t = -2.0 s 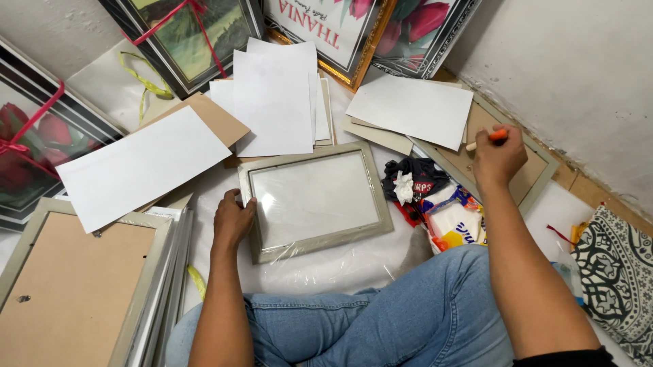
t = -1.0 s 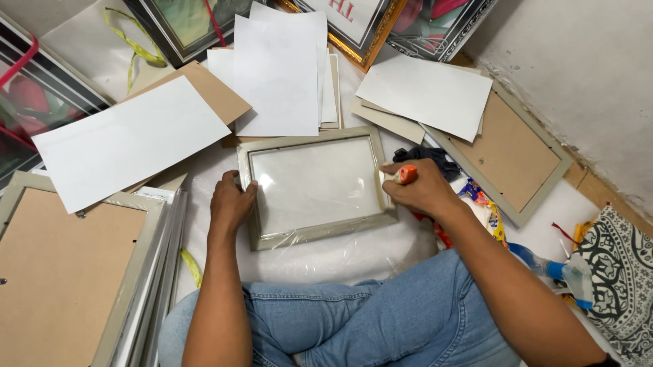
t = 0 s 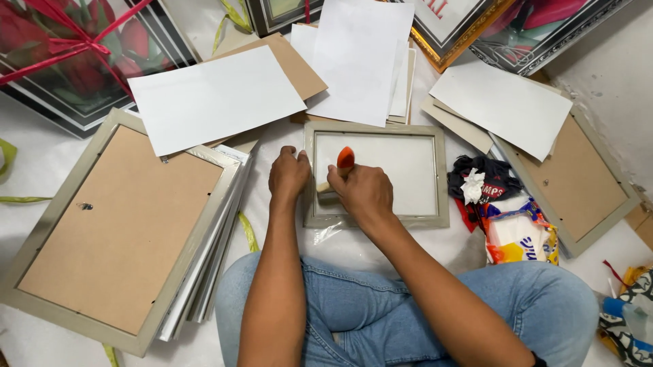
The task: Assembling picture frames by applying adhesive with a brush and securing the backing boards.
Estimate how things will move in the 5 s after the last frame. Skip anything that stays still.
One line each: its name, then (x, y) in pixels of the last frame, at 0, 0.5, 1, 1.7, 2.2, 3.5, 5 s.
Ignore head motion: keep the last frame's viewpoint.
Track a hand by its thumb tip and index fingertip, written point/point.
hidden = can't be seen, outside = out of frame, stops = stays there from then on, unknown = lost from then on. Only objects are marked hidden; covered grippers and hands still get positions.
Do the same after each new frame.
paintbrush with orange-tipped handle: (335, 179) (342, 170) (404, 143) (343, 150) (461, 173) (442, 191) (577, 187)
right hand: (330, 168)/(348, 196) (344, 173)/(340, 163) (402, 145)/(399, 133) (336, 155)/(333, 146) (462, 173)/(458, 163) (440, 192)/(435, 178) (534, 187)/(552, 149)

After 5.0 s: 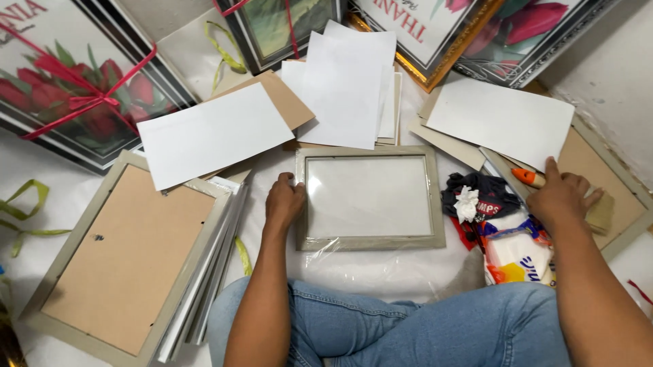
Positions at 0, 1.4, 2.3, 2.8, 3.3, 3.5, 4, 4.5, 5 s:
paintbrush with orange-tipped handle: (576, 201) (561, 196) stops
white paper insert sheet: (388, 110) (387, 106) (393, 95) (403, 72) (492, 54) (442, 108) (368, 188) (367, 197) (366, 190)
left hand: (299, 186)/(290, 177) (307, 184)/(293, 177) (307, 184)/(293, 178) (307, 182)/(293, 178) (306, 184)/(292, 176) (301, 174)/(290, 169) (284, 151)/(295, 164) (312, 186)/(304, 160) (316, 215)/(308, 175)
right hand: (538, 202)/(553, 161) (385, 134)/(402, 129) (401, 120)/(403, 119) (426, 90)/(427, 91) (585, 98)/(585, 94) (520, 159)/(520, 151) (440, 201)/(441, 195) (431, 214)/(436, 213) (414, 219)/(412, 182)

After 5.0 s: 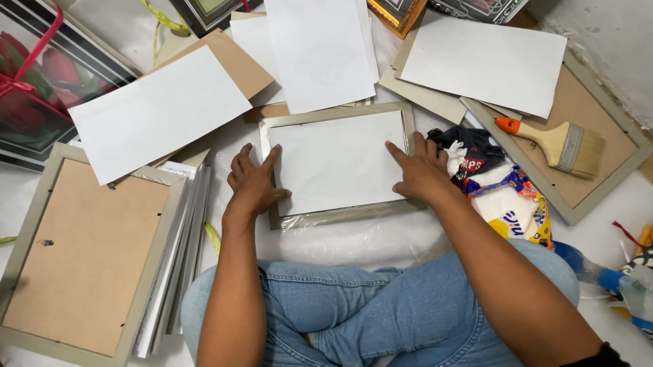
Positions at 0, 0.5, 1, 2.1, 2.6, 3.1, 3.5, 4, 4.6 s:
clear plastic film: (349, 236) (349, 236) (349, 236) (349, 236) (349, 236) (349, 236) (349, 236) (352, 237) (364, 210)
left hand: (291, 192)/(277, 149) (291, 198)/(272, 147) (299, 198)/(289, 155) (303, 209)/(285, 152) (304, 208)/(286, 152) (304, 208)/(285, 152) (299, 203)/(279, 149) (351, 248)/(349, 245) (336, 193)/(339, 188)
right hand: (397, 186)/(392, 145) (399, 193)/(395, 140) (391, 194)/(390, 145) (387, 194)/(384, 144) (388, 196)/(384, 144) (386, 192)/(385, 143) (388, 190)/(385, 142) (382, 165)/(387, 131) (387, 149)/(391, 120)

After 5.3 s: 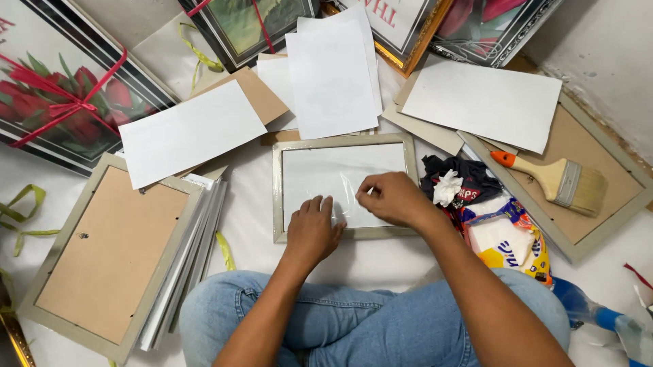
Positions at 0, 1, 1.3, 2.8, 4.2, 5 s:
long white paper sheet: (192, 134) (192, 134) (192, 134) (192, 134) (231, 128) (298, 96)
left hand: (341, 224)/(328, 200) (303, 235)/(309, 224) (300, 233)/(304, 225) (244, 154)/(244, 155) (253, 138)/(254, 142) (315, 121)/(317, 123)
right hand: (362, 198)/(363, 199) (392, 224)/(383, 222) (394, 230)/(387, 225) (385, 217)/(391, 217) (374, 210)/(380, 200) (373, 215)/(379, 204)

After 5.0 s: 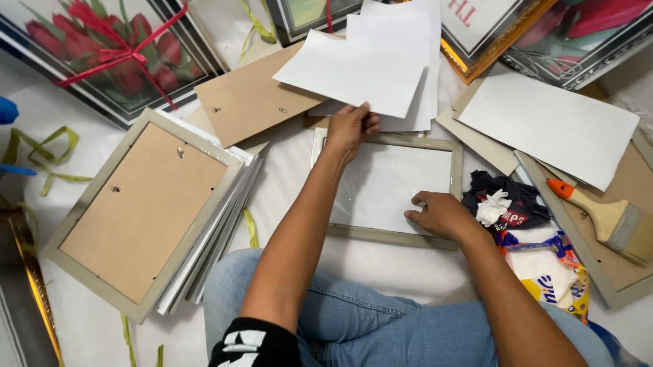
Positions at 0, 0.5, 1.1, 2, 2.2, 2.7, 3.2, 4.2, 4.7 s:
long white paper sheet: (352, 73) (373, 84) stops
brown backing board with hangers: (255, 98) (255, 98) (255, 98) (255, 98) (255, 98) (260, 90) (234, 84) (401, 220) (396, 218)
left hand: (367, 104)/(367, 107) (238, 198)/(219, 170) (195, 214)/(188, 213) (203, 213)/(189, 211) (217, 215)/(199, 201) (268, 106)/(272, 120) (217, 92)/(215, 92) (374, 249)/(376, 246) (413, 283)/(403, 286)
right hand: (410, 216)/(416, 205) (408, 214)/(412, 202) (405, 215)/(410, 202) (408, 213)/(412, 195) (409, 214)/(415, 186) (411, 213)/(417, 180) (412, 214)/(418, 178) (448, 221)/(464, 204) (447, 227)/(464, 209)

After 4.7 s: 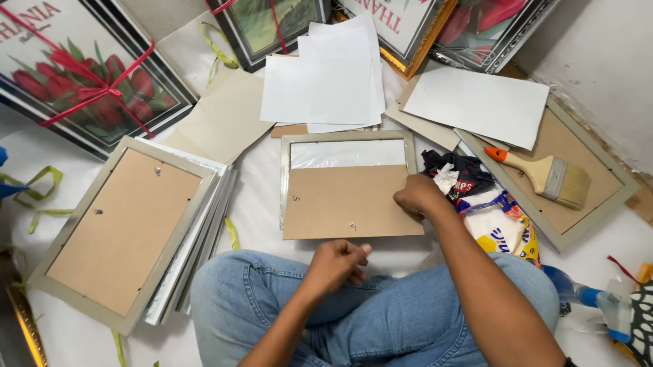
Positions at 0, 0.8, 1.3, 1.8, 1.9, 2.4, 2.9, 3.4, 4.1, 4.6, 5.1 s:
brown backing board with hangers: (351, 202) (343, 183) (344, 180) (344, 178) (344, 177) (346, 181) stops
left hand: (367, 249)/(361, 257) (343, 215)/(353, 199) (343, 214)/(352, 197) (343, 216)/(351, 194) (341, 218)/(344, 190) (288, 211)/(276, 195) (290, 211)/(275, 199) (291, 206)/(281, 193) (293, 204)/(288, 194) (292, 204)/(290, 196) (302, 225)/(290, 198)
right hand: (394, 203)/(410, 188) (390, 191)/(401, 170) (391, 200)/(400, 171) (393, 219)/(401, 167) (392, 221)/(400, 167) (390, 209)/(398, 172) (387, 213)/(395, 174) (413, 199)/(405, 185) (407, 204)/(405, 182) (406, 204)/(402, 181) (385, 220)/(385, 198)

